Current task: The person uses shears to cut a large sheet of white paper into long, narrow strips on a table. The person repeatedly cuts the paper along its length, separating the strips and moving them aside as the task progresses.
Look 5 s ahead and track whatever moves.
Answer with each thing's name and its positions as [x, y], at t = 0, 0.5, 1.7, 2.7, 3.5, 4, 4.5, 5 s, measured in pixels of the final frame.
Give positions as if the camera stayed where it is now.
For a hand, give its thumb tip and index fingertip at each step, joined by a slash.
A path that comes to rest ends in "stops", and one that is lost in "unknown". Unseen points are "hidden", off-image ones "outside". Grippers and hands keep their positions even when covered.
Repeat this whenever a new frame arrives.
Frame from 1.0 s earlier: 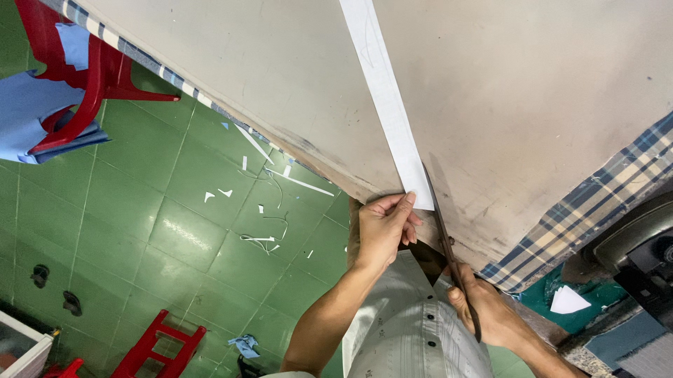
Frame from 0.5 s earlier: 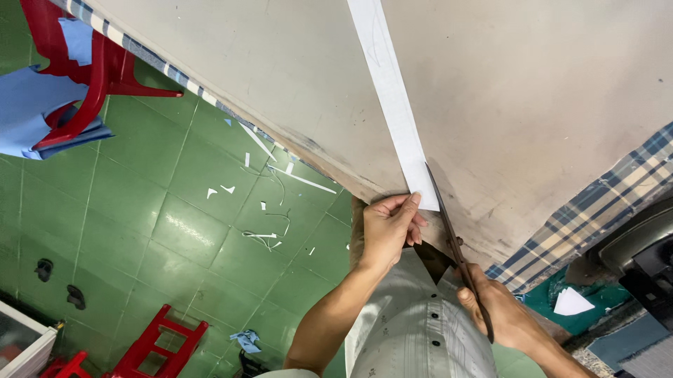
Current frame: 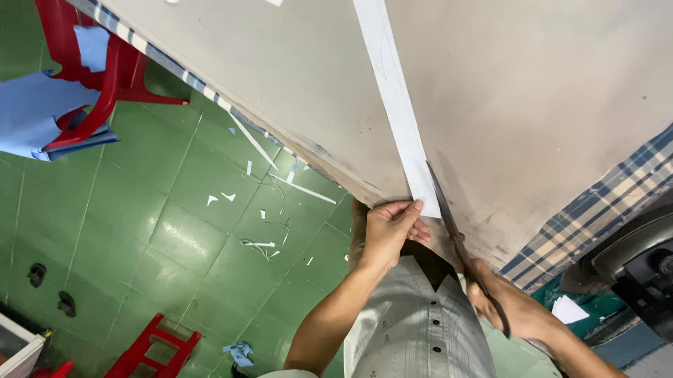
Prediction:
large dark metal shears: [459, 245] [443, 220] [426, 185] [417, 155] [408, 137] [402, 125] [392, 87] [388, 50]
long white paper strip with pencil marks: [395, 97] [381, 61] [369, 29] [366, 25] [362, 5] outside outside outside
left hand: [420, 202]/[425, 211] [389, 165]/[383, 159] [395, 134]/[384, 89] [390, 128]/[381, 83] outside outside outside outside
right hand: [467, 287]/[465, 290] [446, 263]/[441, 253] [422, 227]/[424, 214] [407, 191]/[412, 193] [404, 177]/[408, 189] [392, 161]/[397, 173] [379, 121]/[387, 136] [377, 88]/[383, 109]

